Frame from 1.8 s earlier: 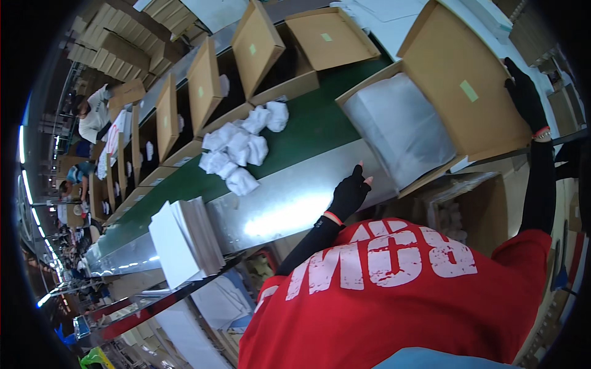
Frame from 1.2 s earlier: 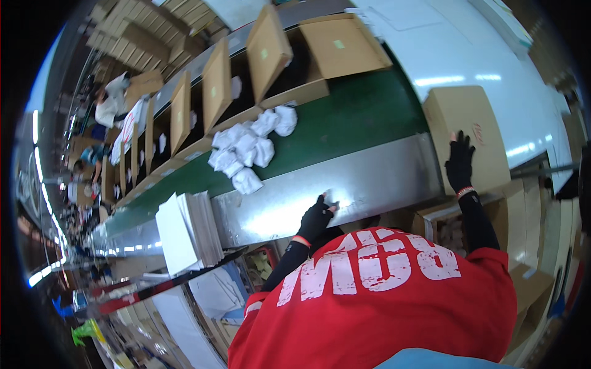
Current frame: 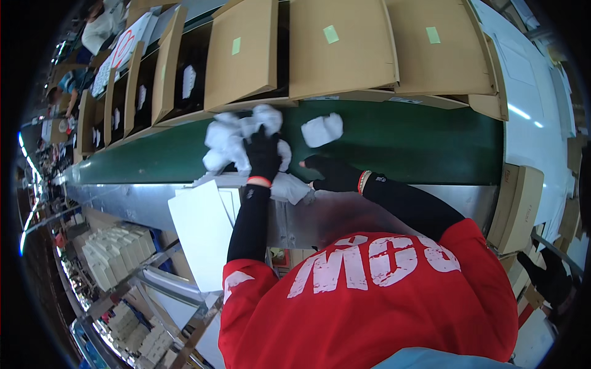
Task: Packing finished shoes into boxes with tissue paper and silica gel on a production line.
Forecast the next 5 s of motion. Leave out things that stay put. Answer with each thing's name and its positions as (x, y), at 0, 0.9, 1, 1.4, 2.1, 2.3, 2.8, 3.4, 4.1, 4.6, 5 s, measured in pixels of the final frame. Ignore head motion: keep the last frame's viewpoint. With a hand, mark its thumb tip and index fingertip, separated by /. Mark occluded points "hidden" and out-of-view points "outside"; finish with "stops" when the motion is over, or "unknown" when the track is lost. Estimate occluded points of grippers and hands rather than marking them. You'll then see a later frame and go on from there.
cardboard shoe box: (466, 100) (467, 116) (469, 149) (455, 202) (453, 197) (451, 195) (443, 210) stops
black ankle boot: hidden (428, 91) (428, 91) (411, 165) (331, 193) (306, 192) (325, 183) stops
black ankle boot: hidden (457, 100) (457, 100) (444, 178) (363, 202) (334, 191) (353, 175) stops
translucent tissue sheet: hidden hidden hidden hidden (219, 345) (219, 345) (219, 345) (210, 336) (202, 300) (215, 321) (211, 352)
pile of white paper wads: (242, 140) (252, 151) stops
left hand: (281, 155)/(279, 136) (362, 216)/(365, 194) (380, 217)/(383, 194) (448, 221)/(456, 185) (358, 274)/(341, 262) (342, 244)/(321, 233) (209, 311)/(213, 306) (195, 322)/(195, 315) (167, 291)/(162, 294) (179, 292)/(165, 292) (198, 318)/(196, 317)
right hand: (316, 182)/(309, 161) (464, 143)/(457, 129) (457, 187)/(451, 174) (407, 246)/(402, 237) (409, 240)/(404, 231) (414, 239)/(409, 226) (371, 276)/(368, 267) (301, 318)/(298, 312) (329, 316)/(329, 306) (309, 322)/(308, 312) (302, 324)/(298, 316)

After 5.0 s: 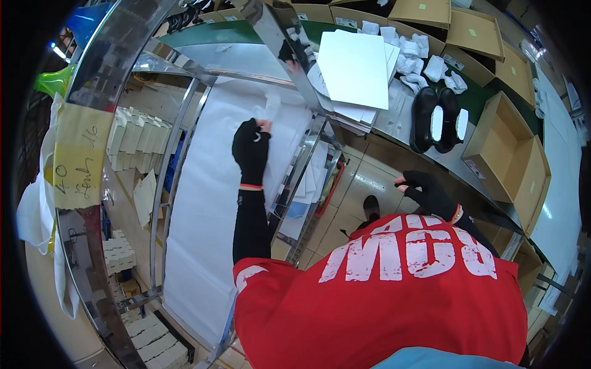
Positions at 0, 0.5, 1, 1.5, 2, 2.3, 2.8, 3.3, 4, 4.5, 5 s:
translucent tissue sheet: (231, 184) (306, 187) (341, 174) (490, 168) (501, 169) (503, 171) (492, 167) (510, 161) (523, 149) (511, 161) (518, 158)
left hand: (268, 122)/(263, 123) (346, 181)/(350, 171) (215, 198)/(209, 200) (458, 125)/(459, 114) (475, 98)/(477, 77) (467, 72)/(461, 59) (460, 93)/(441, 80) (514, 131)/(520, 134) (502, 122)/(495, 114) (488, 176)/(486, 160) (483, 178)/(485, 156)
right hand: (404, 189)/(400, 181) (394, 157)/(397, 125) (440, 131)/(438, 116) (558, 215)/(559, 207) (540, 251)/(542, 248) (538, 256)/(542, 254) (540, 177)/(547, 174) (536, 165)/(540, 164) (535, 151)/(541, 142) (495, 118)/(497, 111) (510, 140)/(517, 122)

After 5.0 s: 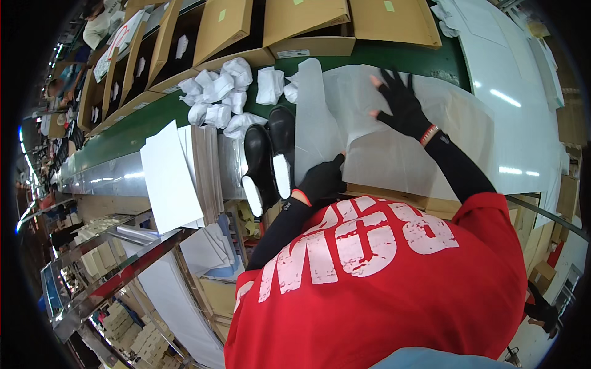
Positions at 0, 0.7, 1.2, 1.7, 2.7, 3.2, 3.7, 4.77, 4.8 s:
black ankle boot: (258, 168) (258, 168) (258, 168) (258, 168) (260, 171) (303, 204) (422, 136) (398, 130) (398, 130)
translucent tissue sheet: (392, 134) (403, 145) (399, 136) (408, 137) (395, 131) (435, 144) (405, 140) (455, 177) (455, 177)
white paper wad: (293, 89) (293, 89) (293, 89) (293, 89) (293, 89) (293, 89) (293, 89) (314, 81) (319, 81)
left hand: (344, 187)/(343, 152) (356, 171)/(345, 170) (352, 179)/(344, 175) (366, 175)/(356, 156) (269, 206)/(243, 196) (281, 210)/(262, 185) (369, 165)/(366, 134) (309, 100)/(315, 90) (313, 99)/(318, 90)
right hand: (372, 112)/(374, 79) (356, 97)/(368, 101) (383, 124)/(387, 93) (391, 133)/(402, 101) (394, 161)/(399, 111) (365, 217)/(341, 155) (434, 128)/(423, 126) (396, 181)/(395, 174) (390, 182)/(389, 176)

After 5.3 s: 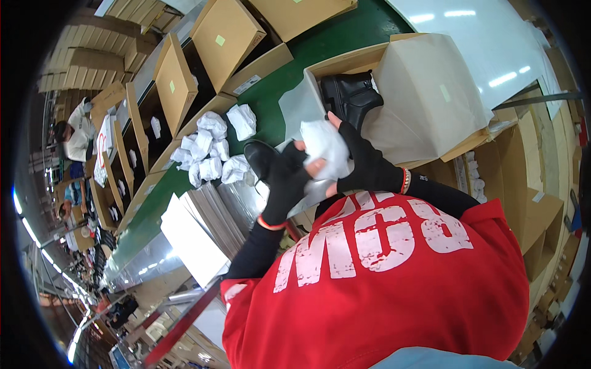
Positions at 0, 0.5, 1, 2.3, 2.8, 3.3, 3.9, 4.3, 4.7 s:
cardboard shoe box: (392, 103) (392, 103) (392, 103) (392, 103) (392, 103) (392, 110) (377, 117) (362, 122) (362, 122)
black ankle boot: (351, 100) (351, 100) (343, 107) (373, 118) (373, 118) hidden hidden hidden hidden
translucent tissue sheet: (402, 106) (402, 106) (402, 106) (373, 126) (380, 116) (376, 108) stops
white cardboard sheet: (192, 242) (192, 242) (192, 242) (192, 242) (192, 242) (192, 242) (192, 242) (186, 246) (197, 231)
white paper wad: (324, 149) (370, 161) (365, 167) hidden hidden hidden hidden hidden hidden
left hand: (316, 159)/(310, 144) (367, 179)/(366, 149) (351, 165)/(357, 149) (378, 169)/(368, 157) (396, 174)/(391, 147) (386, 186)/(381, 162) (366, 188)/(358, 174) (193, 211)/(187, 211) (192, 244)/(183, 255)
right hand: (333, 188)/(334, 120) (379, 172)/(364, 139) (370, 95)/(350, 79) (362, 114)/(354, 79) (390, 114)/(385, 59) (428, 71)/(427, 38) (384, 134)/(374, 123) (375, 158)/(366, 149) (321, 192)/(308, 183)

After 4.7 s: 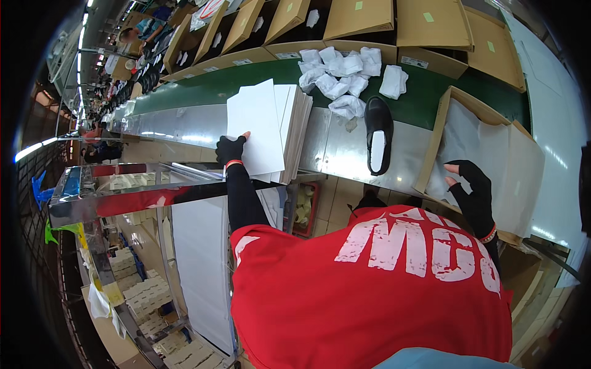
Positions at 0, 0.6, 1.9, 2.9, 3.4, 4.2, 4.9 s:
cardboard shoe box: (480, 161) (480, 161) (483, 167) (477, 167) (447, 152) (462, 152) (462, 152)
black ankle boot: (379, 136) (379, 136) (379, 136) (481, 180) (457, 166) (458, 161) (458, 161)
white cardboard sheet: (256, 129) (447, 130) (477, 163) (452, 114) stops
white paper wad: (347, 107) (347, 107) (347, 107) (347, 107) (347, 107) (361, 108) (420, 143)
left hand: (244, 135)/(224, 138) (413, 114)/(405, 89) (459, 151)/(459, 117) (476, 181)/(473, 154) (448, 163)/(447, 145) (352, 110)/(341, 98) (400, 143)/(408, 109)
right hand: (451, 181)/(451, 167) (489, 190)/(492, 180) (483, 232)/(490, 219) (485, 235)/(491, 218) (470, 232)/(479, 214) (450, 188)/(454, 168) (422, 166)/(426, 144)

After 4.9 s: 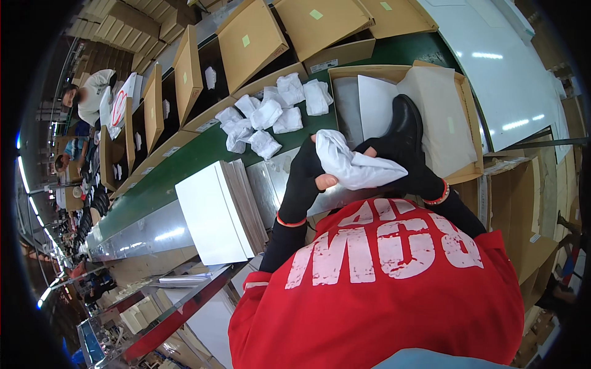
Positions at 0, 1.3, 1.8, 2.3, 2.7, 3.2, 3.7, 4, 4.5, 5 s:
cardboard shoe box: (406, 120) (406, 120) (406, 120) (406, 120) (406, 120) (406, 120) (406, 120) (400, 132) (421, 121) (442, 103)
translucent tissue sheet: (439, 118) (428, 126) (423, 132) (432, 132) (412, 131) (379, 131) (373, 129) (378, 139) (383, 129) (383, 129)
white paper wad: (356, 164) (397, 87) (397, 87) (397, 87) (397, 87) (397, 87) (397, 87) hidden hidden hidden
left hand: (336, 180)/(328, 133) (395, 96)/(393, 78) (388, 129)/(382, 105) (390, 132)/(384, 108) (354, 128)/(344, 109) (369, 140)/(362, 100) (377, 116)/(375, 91) (407, 90)/(405, 80) (353, 94)/(345, 71) (366, 132)/(362, 130)
right hand: (370, 180)/(363, 158) (452, 161)/(466, 153) (443, 164)/(452, 163) (457, 160)/(456, 160) (386, 180)/(378, 154) (365, 199)/(358, 183) (460, 191)/(463, 188) (448, 188)/(446, 183) (484, 174)/(486, 172) (513, 138)/(516, 136)

